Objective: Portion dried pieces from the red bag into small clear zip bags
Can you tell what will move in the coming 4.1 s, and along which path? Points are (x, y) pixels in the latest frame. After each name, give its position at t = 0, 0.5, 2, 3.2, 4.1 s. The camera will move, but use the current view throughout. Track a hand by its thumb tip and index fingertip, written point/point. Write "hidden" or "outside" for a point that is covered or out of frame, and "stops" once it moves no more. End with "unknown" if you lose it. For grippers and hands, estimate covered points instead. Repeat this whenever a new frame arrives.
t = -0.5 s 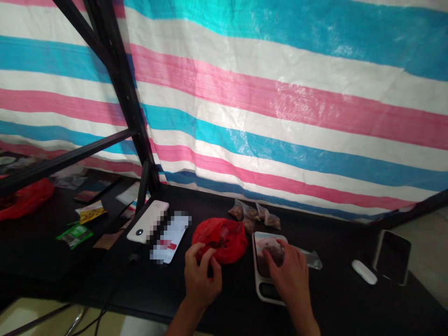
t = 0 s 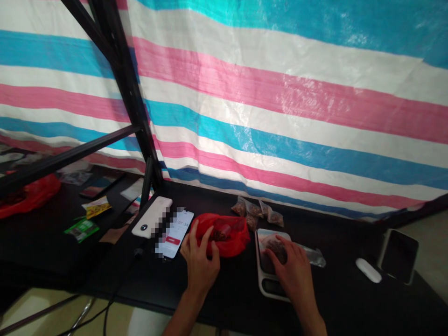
small clear zip bag: (274, 252) (279, 253) (221, 237) (279, 246) (279, 246)
left hand: (210, 242)/(212, 228) (206, 243)/(208, 230) (203, 241)/(201, 224) (214, 255)/(219, 247) (225, 267)/(235, 268)
right hand: (269, 247)/(275, 237) (283, 247)/(288, 238) (234, 238)/(227, 227) (307, 254)/(307, 244) (295, 245)/(293, 235)

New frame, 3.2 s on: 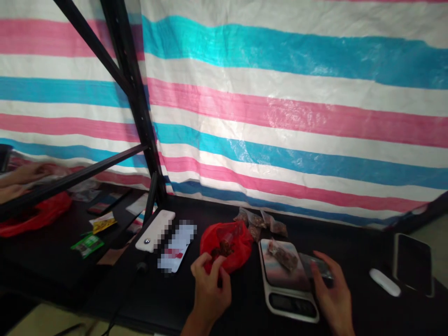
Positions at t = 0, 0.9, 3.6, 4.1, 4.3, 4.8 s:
small clear zip bag: (282, 256) (282, 256) (282, 256) (284, 255) (285, 253) (271, 255)
left hand: (218, 266)/(222, 258) (229, 278)/(240, 279) (288, 329)/(290, 332) unknown
right hand: (313, 263)/(313, 253) (299, 253)/(297, 243) (289, 231)/(287, 230) (279, 255)/(275, 236) (278, 261)/(273, 238) (268, 252)/(265, 241)

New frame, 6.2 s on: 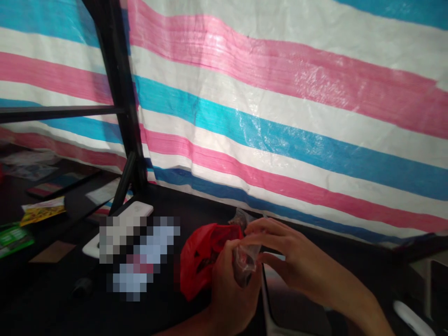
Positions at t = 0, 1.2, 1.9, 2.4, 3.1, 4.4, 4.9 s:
small clear zip bag: (245, 261) (275, 321) hidden hidden hidden (263, 306) (246, 271)
small clear plastic scoop cup: (249, 248) hidden (236, 247) (231, 254) (225, 263) (240, 227) (212, 249)
left hand: (255, 260)/(247, 250) (281, 324)/(278, 317) outside/(291, 318) outside (283, 333)/(287, 327) (272, 303)/(265, 283) (255, 273)/(245, 256)
right hand: (255, 257)/(236, 248) (222, 268)/(206, 278) (228, 254)/(219, 248) (222, 285)/(201, 287) (227, 268)/(210, 262) (236, 234)/(228, 224) (263, 308)/(242, 253)

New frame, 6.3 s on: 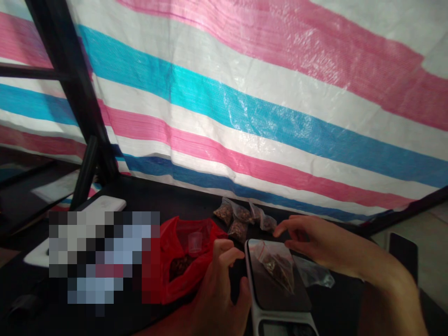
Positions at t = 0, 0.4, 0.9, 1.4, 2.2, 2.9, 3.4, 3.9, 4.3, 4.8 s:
small clear zip bag: (276, 265) (276, 265) (277, 268) (276, 267) (235, 245) (233, 248) (236, 245) (239, 247) (239, 245) (278, 221)
left hand: (238, 277)/(243, 258) (237, 280)/(243, 260) (238, 275)/(242, 258) (238, 277)/(242, 260) (245, 245)/(242, 248) (234, 237)/(234, 241) (235, 236)/(236, 239) (234, 236)/(240, 239) (238, 237)/(243, 241) (231, 247)/(236, 237)
right hand: (285, 243)/(274, 240) (279, 249)/(259, 238) (278, 250)/(260, 245) (285, 249)/(258, 241) (242, 241)/(238, 235) (245, 236)/(248, 213) (243, 234)/(246, 219) (245, 231)/(247, 226) (241, 237)/(245, 222) (295, 211)/(299, 207)

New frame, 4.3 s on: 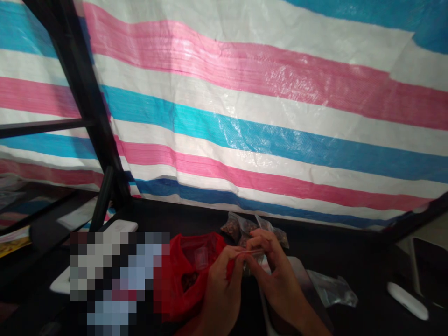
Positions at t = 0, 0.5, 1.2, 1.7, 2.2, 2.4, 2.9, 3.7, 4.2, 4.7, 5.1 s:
small clear zip bag: (248, 261) (285, 233) (284, 240) stops
small clear zip bag: hidden hidden (336, 294) (286, 235) (243, 272) (240, 274) (175, 276) (156, 317) outside outside outside
small clear plastic scoop cup: (201, 257) (201, 257) (201, 257) (201, 257) (201, 257) (201, 257) (200, 263) (217, 297) (229, 297) (230, 304) (221, 307)
red plastic bag of dried pieces: (188, 274) (188, 274) (188, 274) (188, 274) (188, 274) (188, 274) (198, 269) (207, 303) (215, 322) (219, 304) (212, 309)
left hand: (245, 253)/(251, 257) (239, 264)/(244, 253) (238, 270)/(244, 265) (257, 276)/(255, 260) (243, 251)/(245, 253) (239, 262)/(241, 254) (182, 279)/(175, 269) (182, 322)/(172, 314) outside/(160, 335) outside outside
right hand: (247, 252)/(250, 237) (299, 222)/(303, 217) (323, 273)/(306, 255) (299, 230)/(294, 219) (246, 264)/(242, 242) (249, 266)/(244, 244) (215, 258)/(207, 258) (230, 303)/(207, 286) (240, 298)/(220, 285) (241, 311)/(222, 299) (232, 323)/(214, 298)

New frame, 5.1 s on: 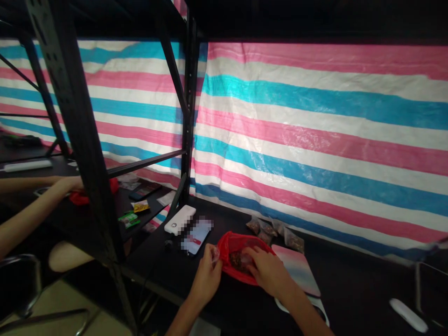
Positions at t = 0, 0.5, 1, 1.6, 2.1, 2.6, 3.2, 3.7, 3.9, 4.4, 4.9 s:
small clear zip bag: (214, 256) (218, 244) (221, 251) (243, 251) (238, 248) (221, 241) (229, 273) (219, 260) (220, 261) (209, 265) (227, 259)
small clear plastic scoop cup: (246, 259) (244, 260) (244, 261) (254, 246) (243, 249) (251, 251) (253, 268) (247, 270) (243, 266) (246, 261) (241, 257)
left hand: (223, 256)/(220, 257) (228, 245)/(224, 244) (233, 251)/(227, 247) (245, 250)/(246, 247) (247, 252)/(243, 242) (228, 238)/(226, 239) (234, 269)/(227, 267) (229, 261)/(221, 254) (231, 259)/(222, 254) (220, 256)/(211, 256) (236, 254)/(234, 251)
right hand: (253, 265)/(243, 253) (252, 265)/(242, 253) (249, 262)/(244, 253) (258, 249)/(255, 239) (253, 247)/(236, 241) (260, 250)/(245, 242) (262, 263)/(249, 257) (256, 270)/(244, 260) (250, 269)/(241, 260) (251, 265)/(240, 257) (246, 257)/(240, 249)

